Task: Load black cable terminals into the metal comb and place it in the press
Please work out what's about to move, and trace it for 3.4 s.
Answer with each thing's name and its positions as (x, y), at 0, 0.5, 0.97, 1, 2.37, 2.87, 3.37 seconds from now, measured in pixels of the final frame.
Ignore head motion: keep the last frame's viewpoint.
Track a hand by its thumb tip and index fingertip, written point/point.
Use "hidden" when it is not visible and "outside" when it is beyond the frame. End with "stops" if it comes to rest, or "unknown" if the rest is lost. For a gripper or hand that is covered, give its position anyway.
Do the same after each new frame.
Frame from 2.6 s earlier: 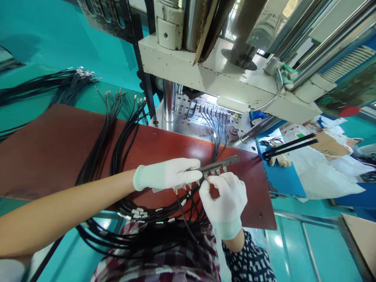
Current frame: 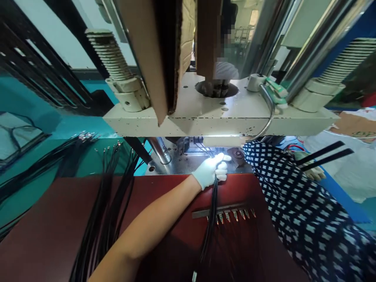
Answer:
metal comb bar: hidden hidden (198, 163) (193, 165) (201, 174) (213, 177) (211, 181)
black cable bundle with terminals: (210, 223) (220, 272) hidden outside hidden hidden hidden
white plastic sprue: hidden hidden hidden hidden hidden (241, 154) (346, 276)
left hand: (224, 154)/(228, 160) (225, 175)/(227, 190) (172, 281)/(191, 281) (152, 254)/(172, 256) (184, 188)/(186, 175) (194, 182)/(196, 178) (193, 187)/(193, 181)

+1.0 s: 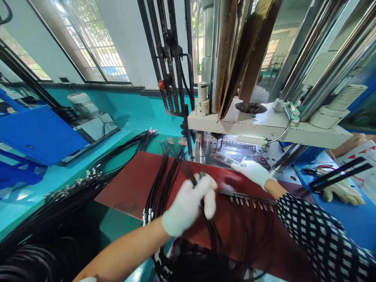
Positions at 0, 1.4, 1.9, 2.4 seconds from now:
metal comb bar: (222, 163) (227, 172) (237, 177) (235, 180)
white plastic sprue: hidden hidden (265, 157) outside
left hand: (210, 177)/(216, 188) (215, 174)/(217, 166) (223, 173)/(224, 172) (221, 176)/(222, 173)
right hand: (234, 167)/(240, 169) (238, 173)/(238, 177) (267, 159)/(262, 166) outside

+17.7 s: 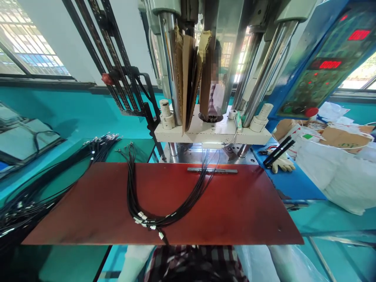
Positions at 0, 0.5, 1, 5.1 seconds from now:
black cable bundle with terminals: (164, 220) (164, 220) (164, 220) outside
left hand: (152, 235)/(154, 229) (155, 232)/(156, 221) (168, 265)/(175, 251) (57, 165)/(93, 156)

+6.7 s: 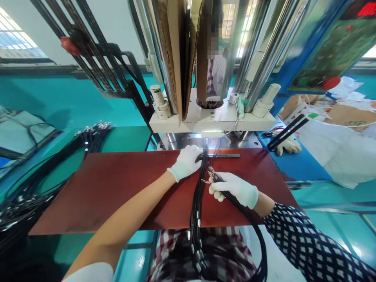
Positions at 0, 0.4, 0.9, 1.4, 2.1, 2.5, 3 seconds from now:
metal comb bar: (219, 156) (197, 160) (167, 167) (192, 172) (188, 165) stops
black cable bundle with terminals: (200, 259) (213, 273) (217, 275) (213, 271) (210, 266) (205, 257) (204, 256)
left hand: (200, 159)/(201, 153) (188, 166)/(186, 164) (157, 178)/(154, 181) (196, 162)/(199, 177) (194, 163)/(192, 174) stops
right hand: (209, 187)/(211, 185) (208, 195)/(206, 192) (204, 203)/(208, 202) (196, 193)/(204, 200) (189, 191)/(192, 196) (193, 186)/(198, 191) (190, 185)/(199, 191)

